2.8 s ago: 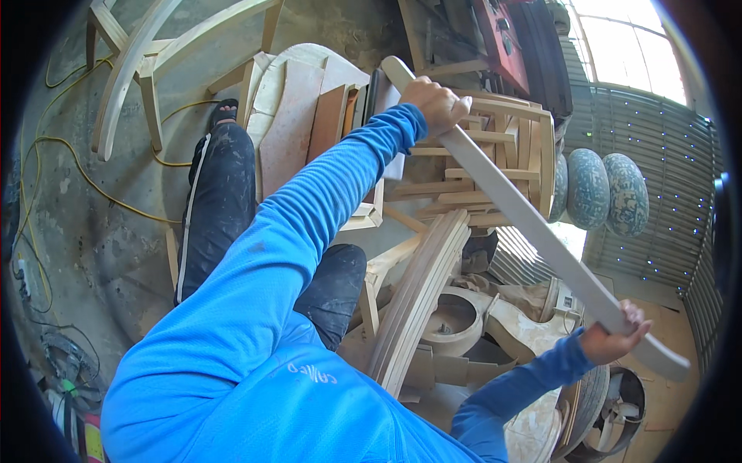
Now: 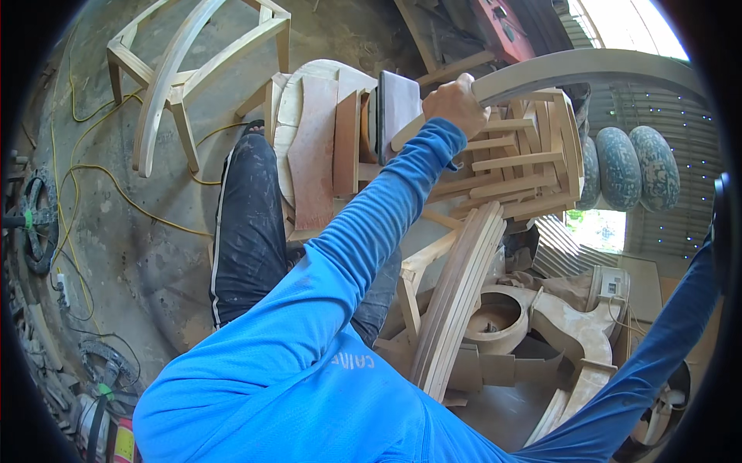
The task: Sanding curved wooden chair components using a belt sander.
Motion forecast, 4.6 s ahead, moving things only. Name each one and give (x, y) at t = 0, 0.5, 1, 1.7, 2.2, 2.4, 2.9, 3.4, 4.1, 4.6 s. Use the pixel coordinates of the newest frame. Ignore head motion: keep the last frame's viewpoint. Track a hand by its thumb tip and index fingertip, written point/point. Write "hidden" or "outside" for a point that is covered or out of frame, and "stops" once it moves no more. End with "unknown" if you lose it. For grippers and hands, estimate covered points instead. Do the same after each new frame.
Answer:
curved wooden chair rail: (597, 65) (555, 212) (448, 268) (413, 207) (419, 209) (413, 178) (405, 175) (409, 202) (398, 127) (411, 236)
left hand: (482, 105)/(468, 90) (471, 114)/(474, 104) (440, 203)/(451, 200) (428, 133)/(423, 115) (429, 146)/(427, 117) (418, 106)/(415, 83) (411, 104)/(410, 80) (420, 150)/(419, 120) (402, 65)/(396, 46) (426, 189)/(424, 157)

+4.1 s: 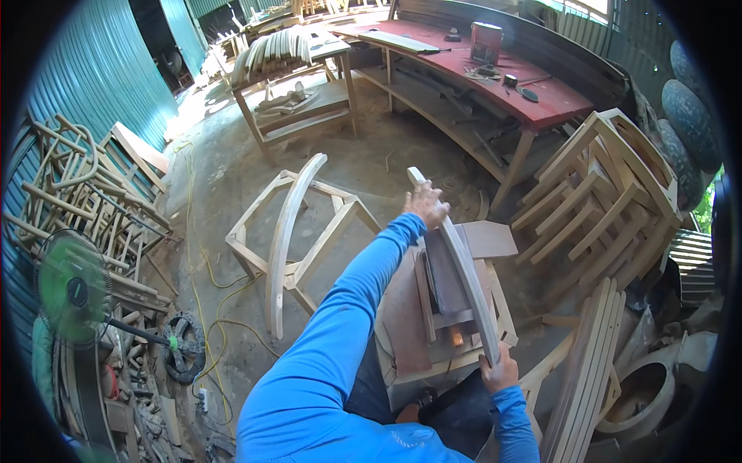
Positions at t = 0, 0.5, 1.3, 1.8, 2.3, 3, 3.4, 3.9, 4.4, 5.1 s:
curved wooden chair rail: (464, 266) (497, 362) (549, 351) (609, 240) (567, 197) (520, 347) (486, 314) (473, 289) (474, 318) (449, 260)
left hand: (447, 207)/(438, 191) (494, 318)/(486, 288) (511, 262)/(502, 268) (514, 233)/(523, 255) (480, 200)/(496, 219) (512, 298)/(505, 275) (475, 258)/(467, 232) (437, 204)/(425, 186) (467, 263)/(449, 228) (408, 187)/(395, 177)
right hand: (482, 356)/(494, 350) (499, 456)/(508, 448) outside/(582, 442) unknown

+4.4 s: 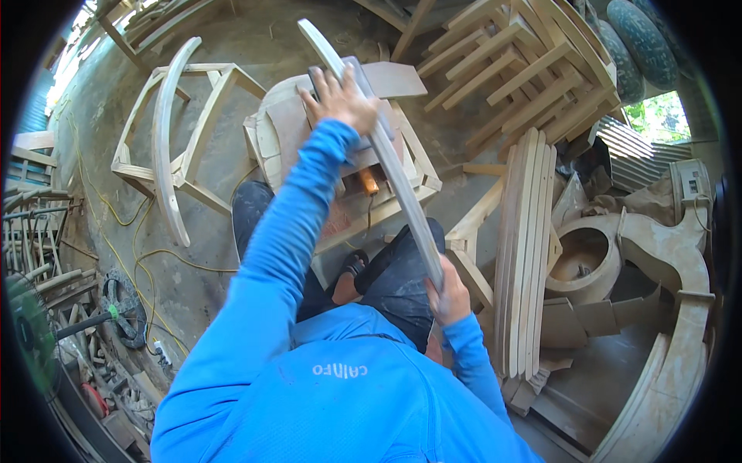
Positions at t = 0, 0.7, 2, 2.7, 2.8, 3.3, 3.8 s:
curved wooden chair rail: (387, 160) (348, 103) (359, 93) (380, 105) (409, 57) (532, 265) (530, 289)
left hand: (369, 100)/(342, 64) (294, 41)/(278, 35) (344, 42)/(308, 26) (402, 152)/(357, 123) (443, 148)/(411, 117) (479, 237)/(492, 224) (446, 204)/(451, 179)
right hand: (427, 280)/(440, 255) (400, 209)/(401, 168) (378, 160)/(391, 133) (382, 269)/(387, 257) (390, 267)/(398, 253) (645, 317)/(645, 277) (612, 394)/(604, 376)

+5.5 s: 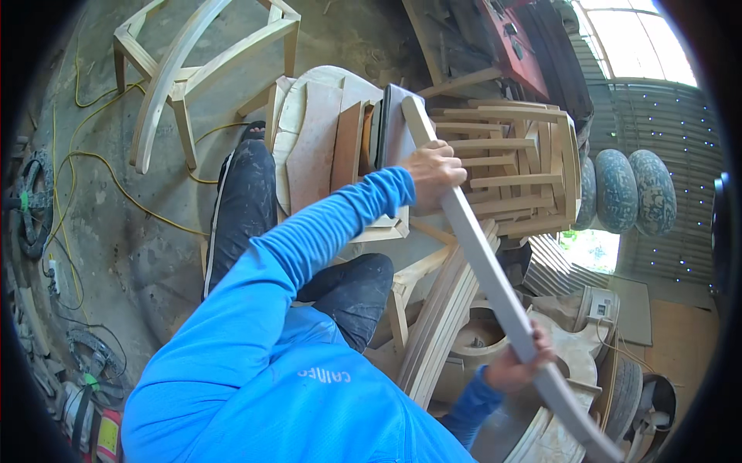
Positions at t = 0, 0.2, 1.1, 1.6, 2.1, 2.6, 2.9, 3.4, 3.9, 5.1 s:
curved wooden chair rail: (493, 284) (458, 283) (601, 201) (591, 300) (612, 195) (531, 268) (522, 294) (618, 105) (597, 137) (471, 276)
left hand: (449, 194)/(456, 181) (420, 181)/(434, 164) (505, 200)/(499, 181) (513, 213)/(516, 200) (507, 163)/(503, 146) (472, 161)/(481, 150) (469, 189)/(477, 176) (501, 126)/(485, 107) (508, 122)/(498, 105) (450, 165)/(459, 161)
right hand: (563, 351)/(550, 352) (488, 344)/(489, 342) (715, 193)/(705, 170) (626, 423)/(650, 408) (703, 310)/(708, 271) (534, 371)/(547, 369) (527, 389)/(541, 382) unknown

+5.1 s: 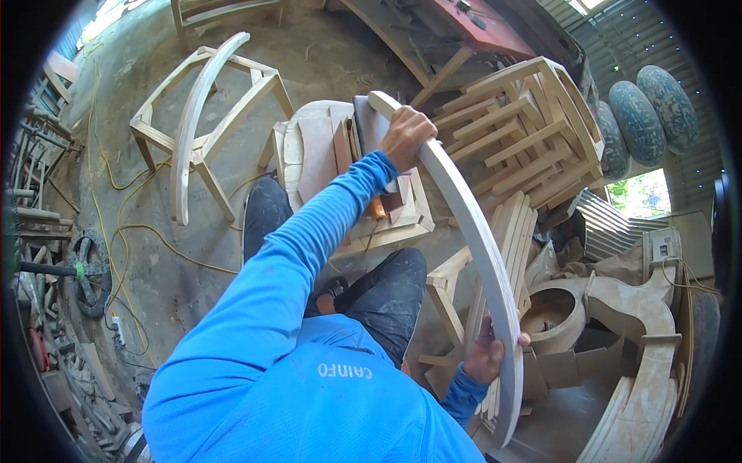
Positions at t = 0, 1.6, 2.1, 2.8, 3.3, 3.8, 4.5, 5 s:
curved wooden chair rail: (479, 237) (532, 39) (486, 16) (557, 119) (457, 250) (421, 213) (377, 125) (409, 208)
left hand: (429, 141)/(432, 133) (455, 75)/(441, 62) (449, 70)/(440, 64) (459, 99)/(450, 88) (445, 214)/(447, 206) (417, 160)/(410, 135) (365, 70)/(358, 57) (403, 151)/(395, 123)

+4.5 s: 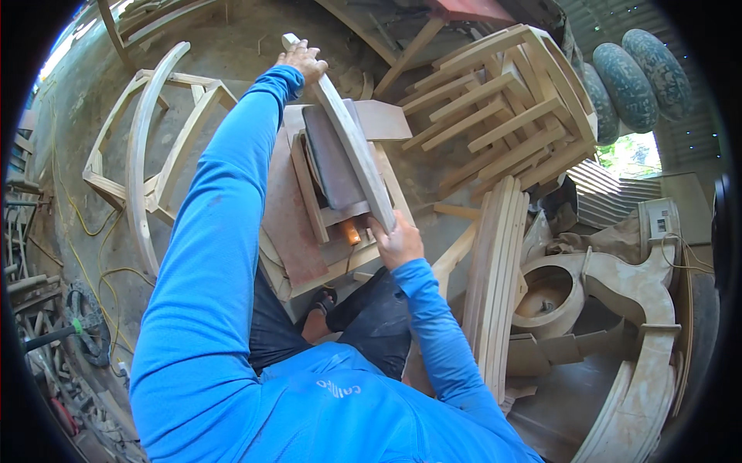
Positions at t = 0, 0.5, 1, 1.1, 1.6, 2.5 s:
curved wooden chair rail: (348, 133) (394, 234) (387, 204) (377, 182) (361, 145) (390, 211)
left hand: (328, 66)/(319, 51) (381, 168)/(368, 133) (367, 125)/(355, 99) (355, 105)/(343, 83) (304, 66)/(307, 63) (380, 159)/(370, 129)
right hand: (375, 225)/(390, 221) (410, 340)/(420, 333) (406, 316)/(420, 304) (405, 300)/(421, 282) (412, 280)/(427, 249) (415, 340)/(428, 316)

